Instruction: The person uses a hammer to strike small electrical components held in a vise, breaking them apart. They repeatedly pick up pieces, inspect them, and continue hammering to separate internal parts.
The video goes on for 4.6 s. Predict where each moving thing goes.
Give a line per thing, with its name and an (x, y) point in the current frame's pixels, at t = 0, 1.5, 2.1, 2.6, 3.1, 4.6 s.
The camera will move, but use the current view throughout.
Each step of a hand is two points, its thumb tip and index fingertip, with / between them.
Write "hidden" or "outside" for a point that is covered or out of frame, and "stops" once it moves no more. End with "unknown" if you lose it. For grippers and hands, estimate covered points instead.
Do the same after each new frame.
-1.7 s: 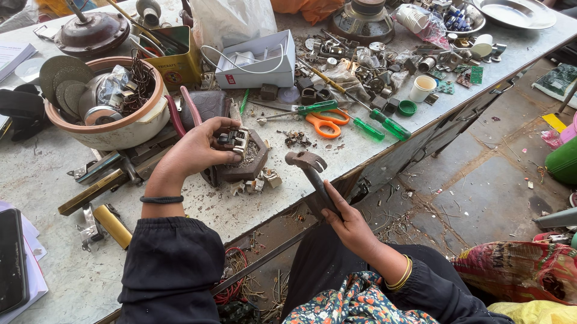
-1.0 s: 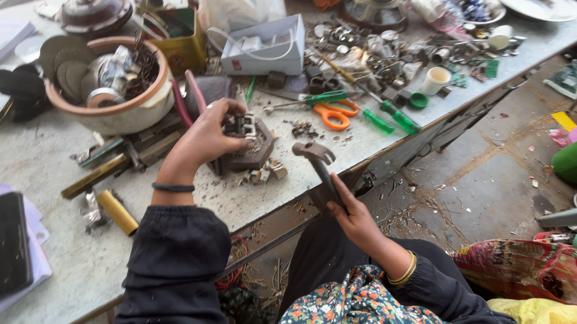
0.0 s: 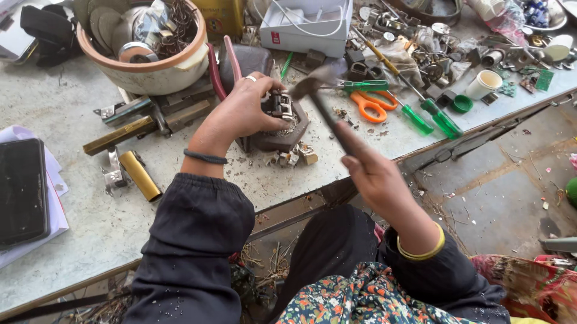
claw hammer with dark handle: (332, 121) (385, 85) (325, 123) (329, 119) (379, 79) (388, 85)
small beige electrical switch block with metal contacts: (280, 105) (282, 103) (281, 104) (283, 104) (280, 100) (275, 123)
left hand: (286, 127)/(282, 87) (286, 128)/(282, 89) (288, 128)/(285, 86) (288, 128)/(287, 86) (288, 121)/(294, 83) (267, 120)/(264, 111)
right hand: (346, 159)/(345, 120) (376, 145)/(392, 109) (341, 157)/(332, 123) (340, 159)/(337, 123) (384, 97)/(384, 75) (295, 93)/(297, 83)

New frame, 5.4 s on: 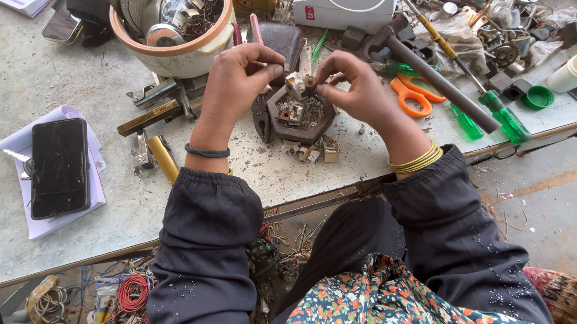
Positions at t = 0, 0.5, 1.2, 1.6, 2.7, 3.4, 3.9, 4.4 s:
small beige electrical switch block with metal contacts: (289, 113) (289, 113) (289, 113) (289, 113) (289, 113) (314, 86) (317, 79) (323, 82)
beige ceramic switch fragment: (297, 85) hidden hidden (296, 89) (283, 62) (287, 86) hidden hidden
left hand: (281, 68)/(284, 62) (308, 74)/(313, 65) (312, 72)/(314, 50) (299, 70)/(297, 53) (279, 56)/(279, 45) (296, 71)/(296, 52) (307, 80)/(305, 70) (311, 81)/(308, 78)
right hand: (317, 85)/(321, 79) (314, 83)/(317, 72) (324, 70)/(325, 61) (365, 66)/(364, 62) (310, 113)/(308, 94) (329, 86)/(325, 72) (328, 85)/(322, 64) (325, 94)/(324, 72)

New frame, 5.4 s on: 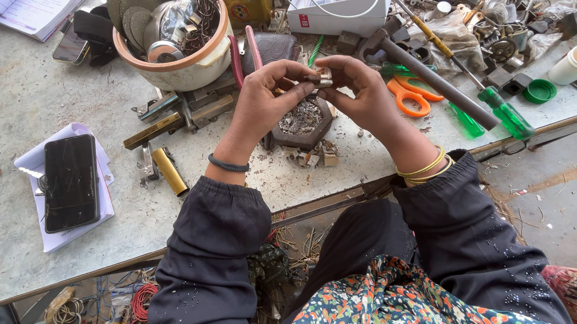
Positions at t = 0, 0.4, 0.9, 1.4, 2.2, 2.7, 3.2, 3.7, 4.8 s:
claw hammer with dark handle: (426, 74) (426, 74) (426, 74) (426, 74) (426, 74) (421, 72) (427, 70) (364, 128) (356, 130)
small beige electrical switch block with metal contacts: (322, 78) (325, 81) (323, 74) (321, 78) (312, 85) (302, 109) (288, 108) (294, 102) (284, 99)
left hand: (311, 88)/(312, 75) (317, 96)/(312, 77) (312, 89)/(311, 68) (307, 87)/(312, 68) (300, 85)/(306, 71) (297, 109)/(291, 101) (286, 110)/(295, 80) (288, 99)/(296, 89) (290, 100)/(293, 79)
right hand: (321, 94)/(320, 61) (327, 88)/(325, 70) (320, 95)/(322, 57) (320, 98)/(320, 58) (321, 84)/(321, 73) (387, 54)/(394, 36) (399, 51)/(401, 22) (353, 121)/(353, 95) (347, 132)/(341, 120)

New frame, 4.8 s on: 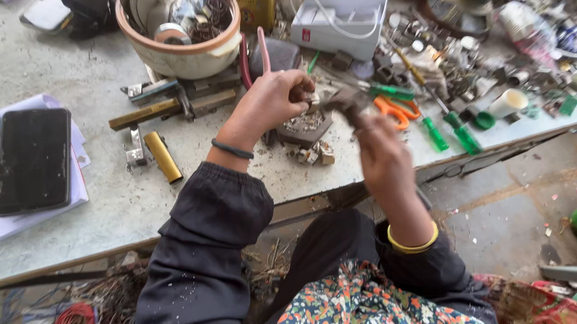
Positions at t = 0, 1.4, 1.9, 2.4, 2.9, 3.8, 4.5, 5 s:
claw hammer with dark handle: (371, 135) (377, 128) (370, 123) (358, 138) (360, 135) (359, 140) (368, 142) (368, 137)
small beige electrical switch block with metal contacts: (311, 99) (314, 113) (314, 113) (314, 113) (314, 113) hidden hidden hidden
left hand: (306, 103)/(311, 84) (295, 80)/(293, 82) (298, 81)/(293, 92) (301, 72)/(297, 88) (301, 74)/(296, 91) (305, 76)/(300, 93) (305, 75)/(299, 93) (300, 73)/(297, 93)
right hand: (359, 136)/(356, 125) (361, 124)/(364, 99) (351, 127)/(345, 100) (337, 129)/(330, 105) (339, 131)/(337, 111) (338, 135)/(333, 113) (342, 135)/(337, 111) (341, 132)/(342, 117)

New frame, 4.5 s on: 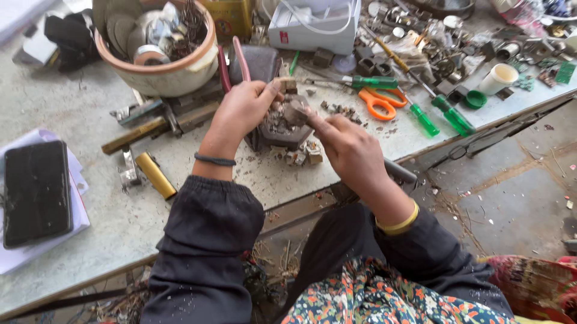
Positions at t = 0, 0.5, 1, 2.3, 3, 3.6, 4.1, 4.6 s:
claw hammer with dark handle: (341, 140) (337, 134) (358, 123) (335, 131) (353, 138) (338, 125) (325, 130) (326, 122)
small beige electrical switch block with metal contacts: hidden hidden (294, 113) (285, 110) (292, 109) (285, 108) (281, 106) (278, 105)
left hand: (280, 82)/(279, 100) (276, 81)/(277, 100) (294, 120)/(283, 107) (275, 114)/(279, 102) (287, 104)/(279, 104) (272, 102)/(271, 97) (261, 100)/(264, 94) (260, 90)/(262, 88)
right hand: (321, 135)/(312, 112) (317, 133)/(315, 118) (345, 122)/(344, 101) (320, 134)/(313, 113) (336, 138)/(339, 123) (319, 121)/(316, 103) (306, 124)/(294, 100) (310, 119)/(302, 97)

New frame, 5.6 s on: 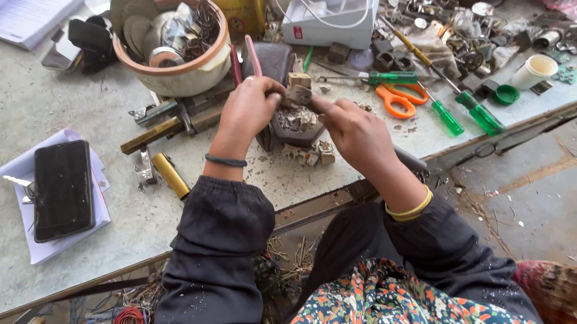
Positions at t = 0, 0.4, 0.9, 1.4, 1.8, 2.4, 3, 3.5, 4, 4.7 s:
claw hammer with dark handle: (346, 122) (419, 86) (435, 71) (435, 71) (435, 71) (435, 71) (431, 75) (389, 64) (372, 81) (373, 75)
small beige electrical switch block with metal contacts: (292, 101) (294, 102) (298, 77) (307, 74) (307, 74) (311, 97) (303, 103) (303, 103) (303, 103) hidden
left hand: (280, 94)/(281, 89) (288, 102)/(283, 92) (291, 85)/(286, 76) (294, 81)/(294, 70) (295, 77)/(295, 67) (305, 97)/(301, 91) (296, 82)/(293, 77) (287, 65)/(286, 61) (283, 58)/(282, 54) (286, 117)/(285, 99)
right hand: (325, 118)/(321, 102) (384, 74)/(387, 57) (308, 75)/(301, 71) (309, 77)/(302, 72) (308, 74)/(301, 70) (354, 45)/(365, 54) (384, 70)/(389, 57) (356, 53)/(352, 41) (321, 88)/(313, 70) (332, 76)/(326, 56)

